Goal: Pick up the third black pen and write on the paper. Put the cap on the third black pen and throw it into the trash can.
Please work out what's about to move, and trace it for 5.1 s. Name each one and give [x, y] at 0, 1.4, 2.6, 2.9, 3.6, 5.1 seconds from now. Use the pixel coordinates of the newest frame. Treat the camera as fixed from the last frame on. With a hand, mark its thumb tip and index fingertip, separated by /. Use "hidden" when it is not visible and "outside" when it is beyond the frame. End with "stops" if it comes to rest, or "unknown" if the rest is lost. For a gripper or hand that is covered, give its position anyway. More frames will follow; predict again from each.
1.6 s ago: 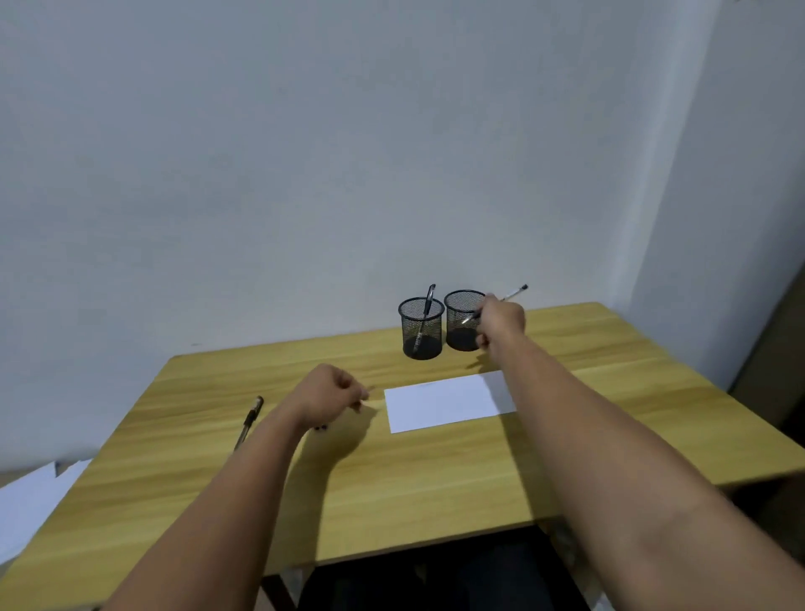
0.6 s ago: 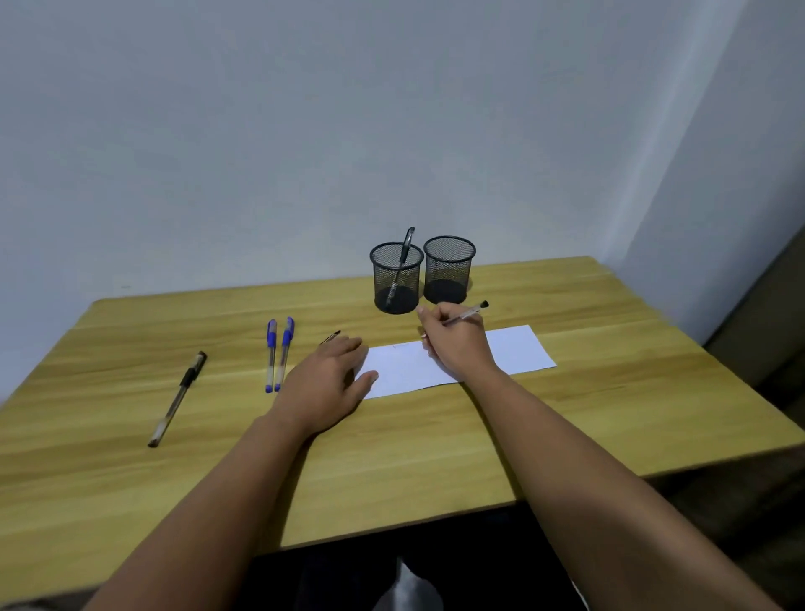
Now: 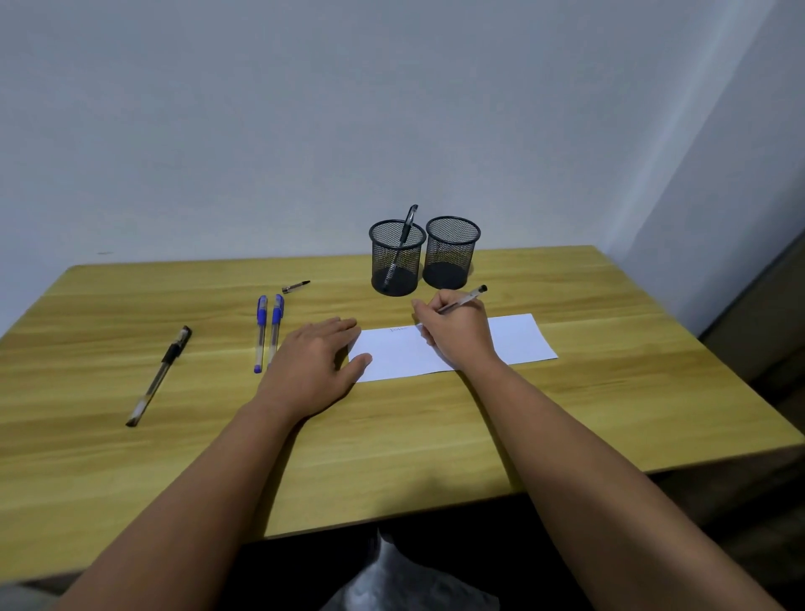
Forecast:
black gel pen: [450, 306] [459, 306] [449, 306] [453, 303] [461, 302] [406, 264]
clear pen cap with black clip: [296, 286] [296, 286] [296, 286] [296, 286] [296, 286] [318, 273]
left hand: [365, 357]/[358, 327] [365, 357]/[358, 332] [364, 358]/[357, 333] [364, 357]/[357, 331] [365, 357]/[358, 332] [311, 271]/[315, 271]
right hand: [416, 303]/[426, 324] [418, 285]/[432, 316] [421, 306]/[431, 326] [427, 309]/[438, 328] [434, 308]/[444, 322] [392, 256]/[394, 261]

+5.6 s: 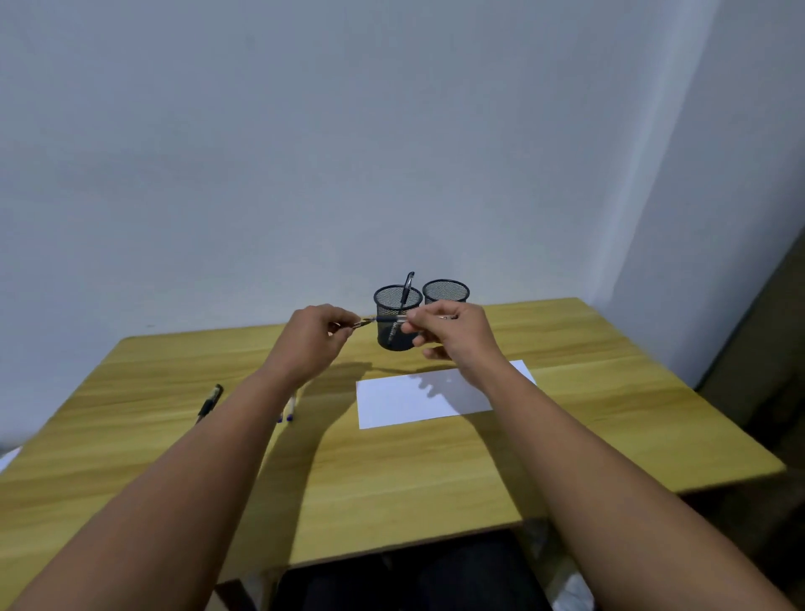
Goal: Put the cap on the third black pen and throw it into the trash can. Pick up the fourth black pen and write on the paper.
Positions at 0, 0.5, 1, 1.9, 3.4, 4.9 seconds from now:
black gel pen: [418, 317] [447, 329] [565, 350] outside hidden hidden
clear pen cap with black clip: [361, 324] [408, 329] [548, 312] hidden hidden hidden
black gel pen: [199, 418] [199, 418] [199, 418] hidden hidden [332, 317]
clear pen cap with black clip: [215, 393] [215, 393] [215, 393] hidden hidden [300, 339]
left hand: [347, 329]/[357, 322] [393, 332]/[394, 325] [520, 320]/[505, 296] [713, 433]/[686, 408] [244, 378]/[241, 362] [294, 341]/[296, 354]
right hand: [410, 314]/[410, 318] [444, 330]/[443, 332] [563, 351]/[557, 353] outside [323, 345]/[324, 350] [315, 309]/[306, 325]

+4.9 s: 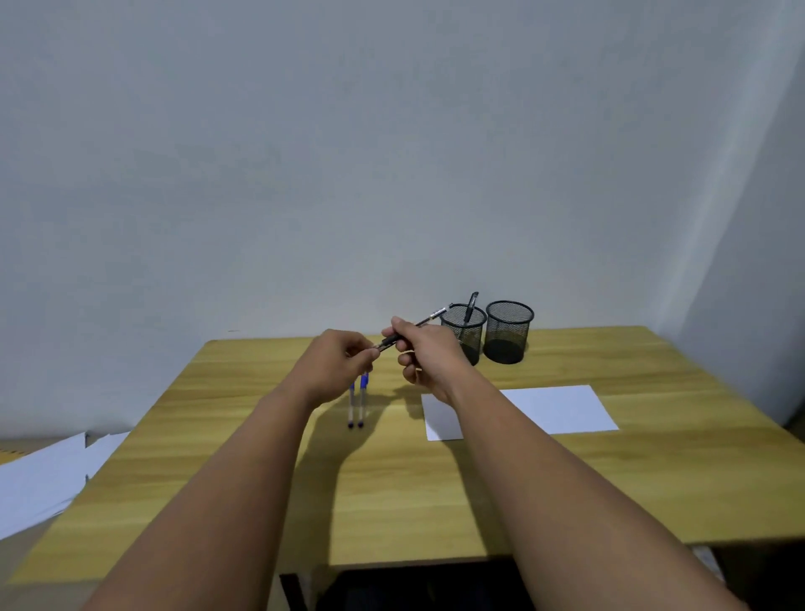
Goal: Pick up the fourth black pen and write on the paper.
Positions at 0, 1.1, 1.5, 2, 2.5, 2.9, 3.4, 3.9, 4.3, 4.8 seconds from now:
black gel pen: [410, 330] [536, 340] [542, 357] [536, 367] stops
clear pen cap with black clip: [379, 349] [331, 387] [317, 398] stops
left hand: [374, 350]/[375, 362] [373, 374]/[366, 360] [456, 407]/[444, 382] [451, 409]/[443, 384] [436, 403]/[445, 382] [448, 407]/[447, 384] stops
right hand: [393, 322]/[384, 337] [510, 340]/[505, 346] [498, 351]/[511, 377] [508, 372]/[523, 391] [502, 372]/[516, 392] [505, 379]/[519, 394] [505, 377]/[521, 393] [507, 377]/[523, 394] [514, 374]/[531, 392] [513, 378]/[523, 391]

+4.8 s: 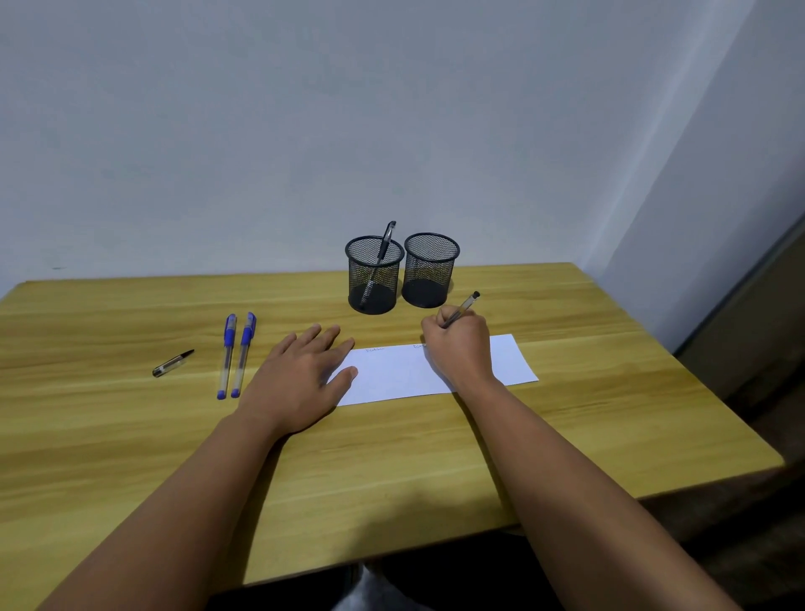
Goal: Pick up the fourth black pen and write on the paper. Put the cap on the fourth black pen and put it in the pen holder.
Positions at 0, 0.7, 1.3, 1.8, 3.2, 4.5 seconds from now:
black gel pen: [453, 317] [478, 313] [469, 309] [429, 294] [359, 321] [375, 234]
clear pen cap with black clip: [172, 363] [172, 363] [172, 363] [176, 359] [297, 299] [376, 200]
left hand: [350, 368]/[352, 336] [350, 367]/[352, 336] [353, 366]/[348, 329] [183, 368]/[178, 347] [299, 299]/[301, 291] [383, 288]/[359, 256]
right hand: [432, 325]/[441, 343] [448, 318]/[467, 333] [426, 303]/[438, 320] [413, 274]/[407, 291] [353, 327]/[349, 319] [372, 240]/[380, 235]

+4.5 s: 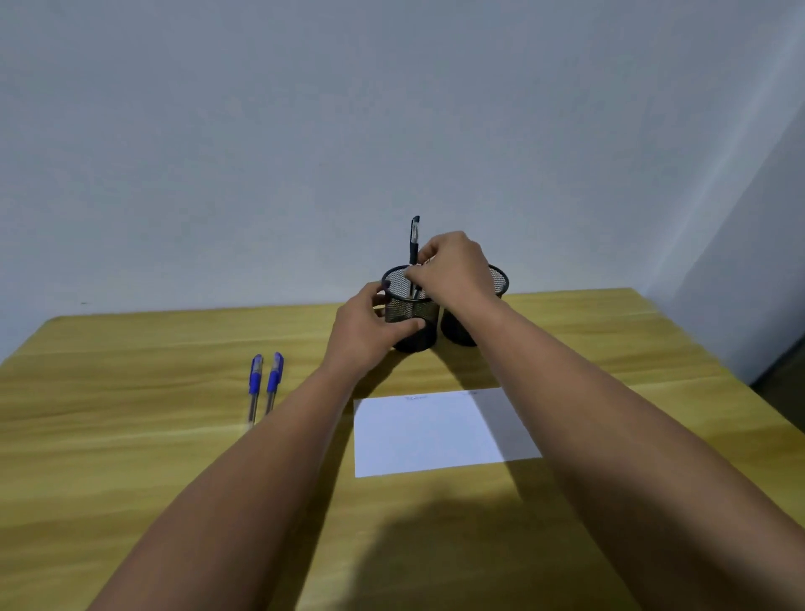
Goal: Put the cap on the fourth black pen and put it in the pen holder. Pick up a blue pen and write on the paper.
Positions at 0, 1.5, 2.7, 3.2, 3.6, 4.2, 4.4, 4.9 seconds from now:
black gel pen: [414, 267] [401, 298] stops
clear pen cap with black clip: [415, 229] [385, 265] stops
blue gel pen: [272, 393] [308, 370] [526, 275] [563, 334] [567, 346] [546, 366] [541, 359] [530, 371]
clear pen cap with blue clip: [277, 362] [256, 367] [417, 432] [305, 391] [290, 408] stops
left hand: [422, 327]/[395, 290] [259, 377]/[263, 347] [418, 393]/[407, 425] [304, 382]/[305, 373] [394, 426]/[389, 379] [383, 428]/[384, 384] stops
right hand: [410, 272]/[419, 267] [299, 378]/[313, 384] [514, 270]/[495, 285] [540, 325]/[540, 346] [531, 334]/[539, 369] [506, 362]/[520, 382] [508, 358]/[527, 387] [496, 366]/[516, 397]

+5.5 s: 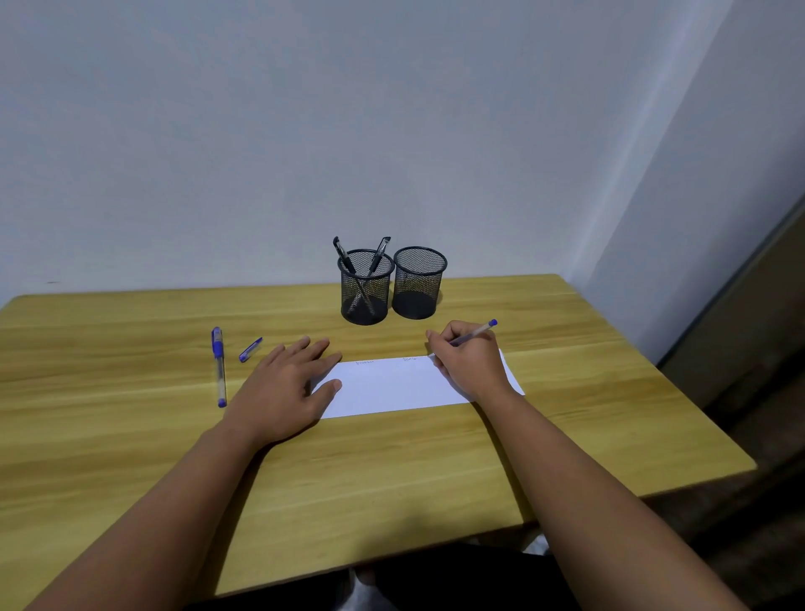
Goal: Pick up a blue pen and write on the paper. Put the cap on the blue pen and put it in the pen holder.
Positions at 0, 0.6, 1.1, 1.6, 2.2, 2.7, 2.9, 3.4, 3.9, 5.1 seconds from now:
blue gel pen: [463, 339] [464, 337] [465, 336] [467, 336] [467, 335] [467, 335] [487, 328] [442, 302] [412, 316] [432, 315]
clear pen cap with blue clip: [250, 349] [250, 349] [250, 349] [250, 349] [250, 349] [250, 349] [250, 349] [262, 337] [274, 326] [399, 317]
left hand: [334, 382]/[340, 351] [334, 382]/[340, 352] [334, 382]/[340, 352] [335, 382]/[340, 352] [335, 382]/[339, 352] [335, 382]/[340, 352] [336, 383]/[340, 351] [264, 350]/[254, 326] [269, 325]/[273, 324] [373, 299]/[379, 312]
right hand: [429, 335]/[443, 359] [434, 334]/[449, 358] [438, 335]/[452, 357] [441, 334]/[459, 355] [444, 338]/[463, 355] [452, 335]/[469, 351] [460, 330]/[472, 351] [428, 275]/[414, 296] [412, 315]/[410, 315] [427, 314]/[426, 313]

